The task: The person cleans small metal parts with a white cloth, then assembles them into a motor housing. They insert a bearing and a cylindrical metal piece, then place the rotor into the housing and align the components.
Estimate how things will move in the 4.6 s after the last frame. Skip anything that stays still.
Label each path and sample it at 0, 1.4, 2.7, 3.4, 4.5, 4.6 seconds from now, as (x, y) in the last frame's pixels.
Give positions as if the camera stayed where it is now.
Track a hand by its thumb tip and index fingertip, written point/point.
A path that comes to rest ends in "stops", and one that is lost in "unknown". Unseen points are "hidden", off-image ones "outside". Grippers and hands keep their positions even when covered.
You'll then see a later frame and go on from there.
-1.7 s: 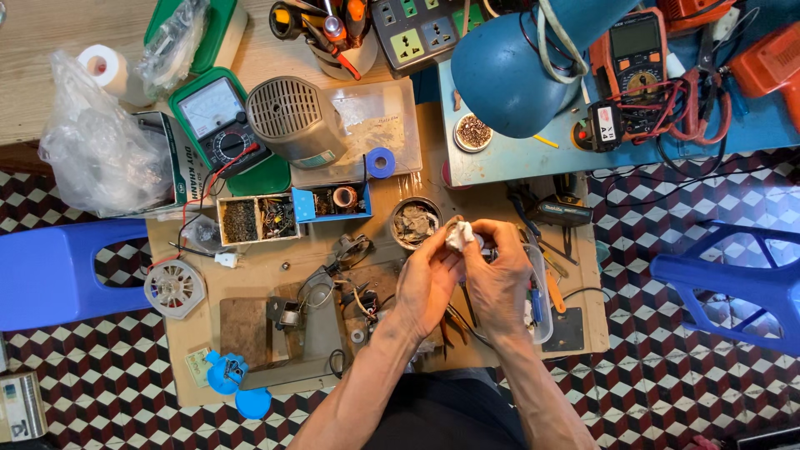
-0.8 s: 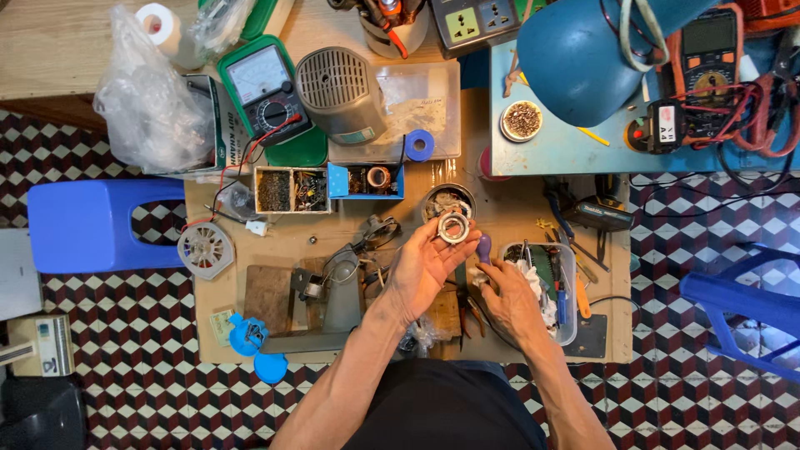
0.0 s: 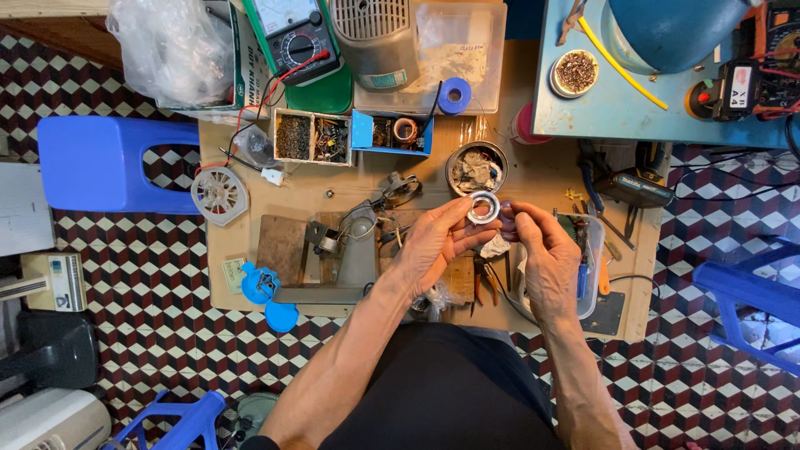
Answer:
large metal bearing ring: (482, 207) (395, 337) (433, 334) (430, 355) (411, 332) (412, 329)
round metal motor housing: hidden (388, 290) (388, 290) (391, 300) (383, 278) (380, 276)
left hand: (462, 201)/(485, 201) (375, 335)/(387, 340) (371, 317)/(377, 306) (377, 298)/(385, 279) (369, 279)/(372, 257) (368, 279)/(369, 259)
right hand: (523, 218)/(512, 205) (411, 343)/(410, 333) (446, 345)/(445, 337) (442, 365)/(441, 357) (422, 341)/(422, 331) (422, 338)/(422, 329)

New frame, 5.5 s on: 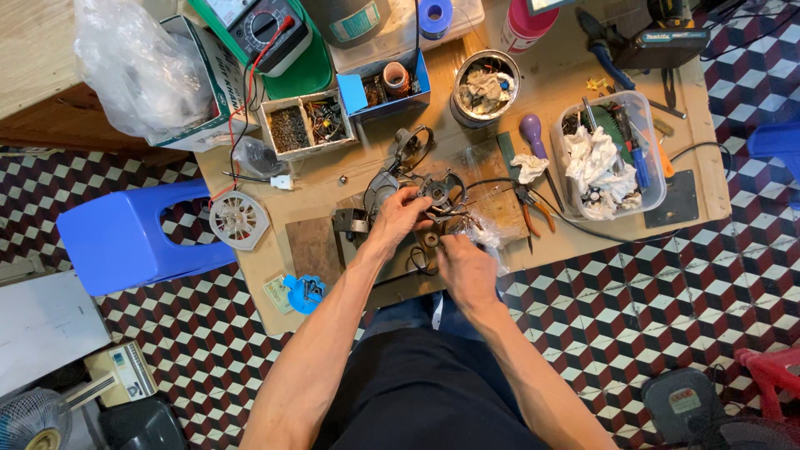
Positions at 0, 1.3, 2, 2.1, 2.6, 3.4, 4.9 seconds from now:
small whitish washer: hidden (494, 190) (479, 169) stops
large white wiping cloth: (590, 155) (590, 155) (590, 155) (590, 155) (597, 143) (591, 160) (509, 234)
left hand: (430, 197)/(425, 189) (435, 175)/(429, 176) (441, 180)/(431, 180) (441, 181)/(431, 183) (445, 179)/(432, 182) (449, 181)/(429, 180) (511, 228)/(518, 233)
right hand: (440, 251)/(443, 245) (492, 177)/(498, 174) (561, 169)/(562, 171) (556, 164)/(558, 167) (607, 131)/(621, 129) (620, 136)/(623, 141) (579, 255)/(576, 262)

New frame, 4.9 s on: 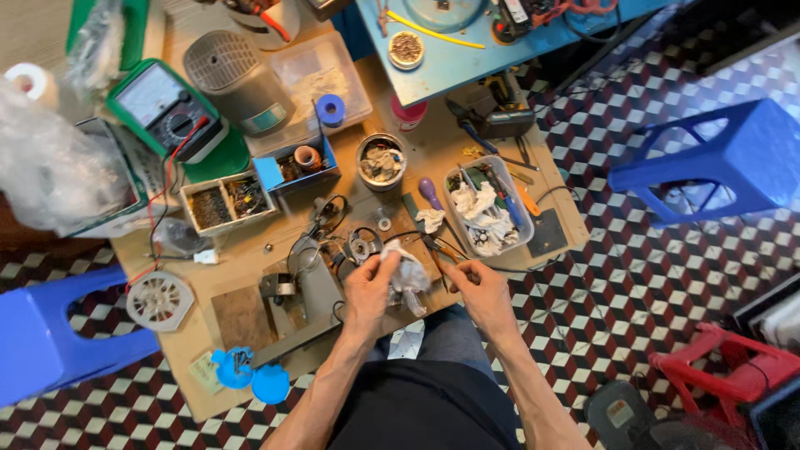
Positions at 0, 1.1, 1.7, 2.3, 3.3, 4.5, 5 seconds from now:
large white wiping cloth: (404, 266) (389, 264) (412, 259) (450, 238) (375, 263) (370, 247) (400, 231)
stained crumpled white cloth: (476, 204) (476, 204) (476, 204) (476, 204) (476, 204) (469, 183) (504, 187)
orange utility knife: (528, 200) (532, 178) (534, 187) stops
left hand: (393, 256)/(403, 261) (376, 261)/(368, 255) (399, 253)/(391, 247) (442, 227)/(435, 223) (362, 258)/(359, 251) (356, 232)/(359, 227) (388, 213)/(390, 213)
right hand: (449, 271)/(451, 278) (566, 155)/(560, 151) (563, 206)/(551, 199) (551, 223)/(553, 204) (471, 252)/(460, 245) (486, 203)/(479, 196) (521, 187)/(521, 183)

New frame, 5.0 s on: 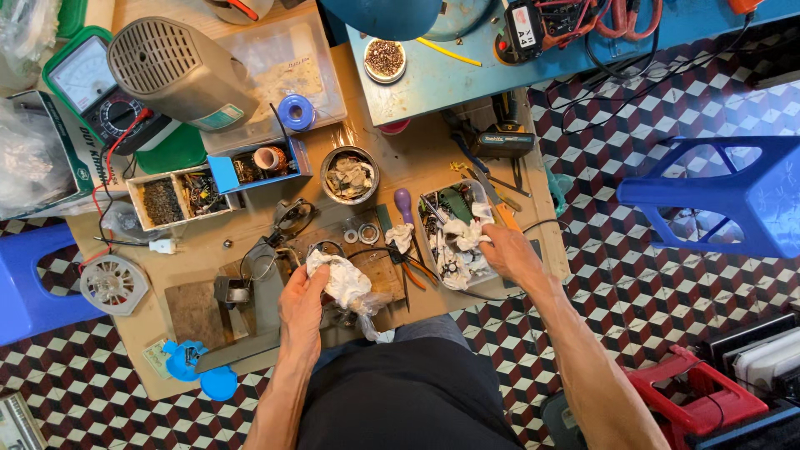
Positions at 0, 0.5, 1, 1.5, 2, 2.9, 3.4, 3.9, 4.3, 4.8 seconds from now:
large white wiping cloth: (340, 279) (344, 275) (353, 281) (352, 278) (343, 263) (292, 305) (304, 309) (298, 309) (320, 318) (312, 265)
stained crumpled white cloth: (469, 230) (461, 207) (467, 190) (462, 200) (454, 199) (456, 211) stops
metal tweezers: hidden hidden (428, 213) (439, 208) (424, 208) (326, 279) (327, 292) (301, 317) (321, 325) (322, 266)
left hand: (321, 268)/(329, 262) (325, 263)/(331, 256) (336, 271)/(344, 265) (335, 271)/(344, 265) (323, 258)/(335, 250) (272, 307)/(282, 277) (285, 301)/(297, 288) (278, 307)/(296, 288) (305, 311)/(324, 298) (301, 277)/(283, 260)
right hand: (482, 240)/(484, 234) (462, 223)/(465, 200) (429, 202)/(445, 202) (439, 185)/(447, 186) (447, 220)/(452, 211) (304, 302)/(308, 294) (323, 316)/(330, 290) (306, 337)/(314, 313) (325, 341)/(335, 334) (327, 272)/(332, 268)

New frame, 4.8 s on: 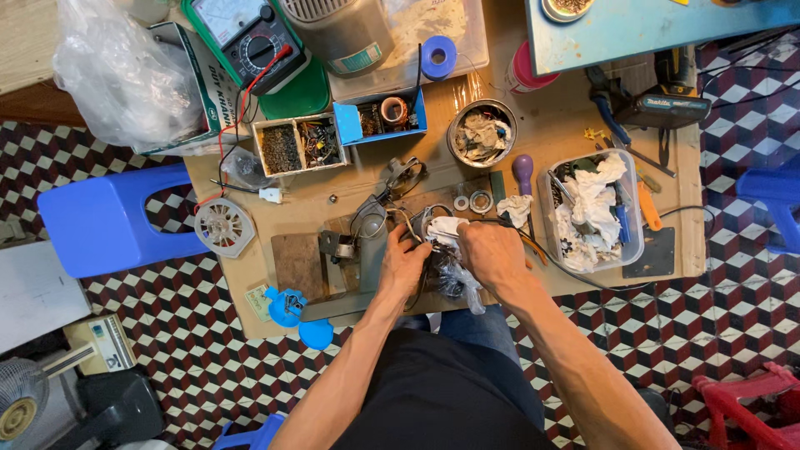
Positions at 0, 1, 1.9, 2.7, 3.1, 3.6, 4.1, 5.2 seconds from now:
round metal motor housing: (435, 222) (446, 218) (447, 217) (457, 223) (458, 222) (455, 223) (454, 221) (458, 226)
large white wiping cloth: (446, 231) (444, 224) (447, 212) (453, 222) (455, 220) (450, 222) (452, 217) (458, 222)
left hand: (429, 244)/(405, 223) (437, 231)/(434, 222) (437, 227)/(436, 222) (444, 226)/(437, 219) (443, 226)/(435, 219) (446, 228)/(435, 217) (447, 230)/(433, 217) (452, 233)/(439, 231)
right hand: (463, 240)/(468, 237) (454, 232)/(460, 238) (450, 212)/(457, 219) (458, 224)/(457, 220) (457, 224)/(459, 234) (469, 219)/(449, 205) (452, 213)/(453, 207) (463, 217)/(464, 219)

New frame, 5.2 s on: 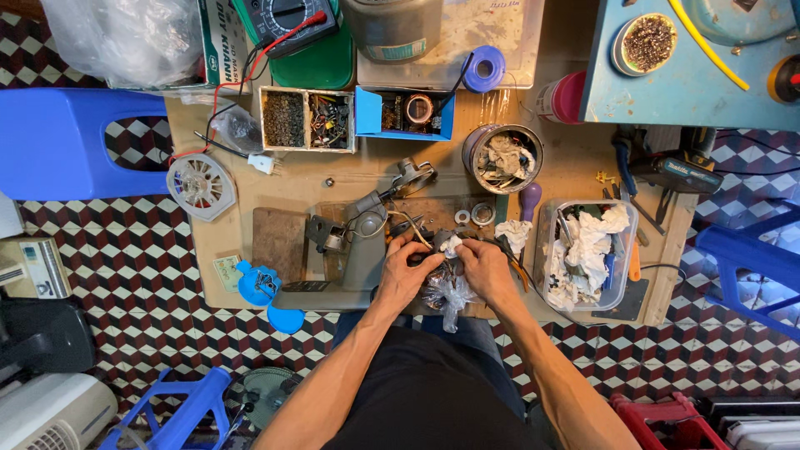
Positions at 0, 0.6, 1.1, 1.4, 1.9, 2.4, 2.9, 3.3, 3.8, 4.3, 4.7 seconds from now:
large white wiping cloth: (451, 246) (450, 252) (443, 251) (466, 252) (489, 267) (527, 294) (507, 336) (524, 361) (577, 361) (547, 308) (526, 286)
metal tweezers: hidden hidden hidden hidden (499, 292) (518, 287) (540, 338) (564, 391) (601, 362) (585, 330) (547, 299)
left hand: (444, 257)/(430, 249) (441, 257)/(428, 251) (437, 242)/(428, 248) (436, 245)/(428, 251) (432, 248)/(419, 266) (458, 288)/(459, 267) (489, 338)/(505, 317) (492, 380)/(500, 340) (577, 385)/(569, 365) (545, 309)/(550, 291) (533, 320)/(544, 303)
right hand: (458, 243)/(457, 243) (457, 251)/(448, 255) (451, 256)/(451, 246) (481, 259)/(469, 256) (504, 274)/(489, 277) (535, 298)/(519, 314) (508, 373)/(492, 353) (538, 386)/(533, 369) (585, 379)/(579, 357) (564, 345)/(563, 310) (534, 304)/(537, 292)

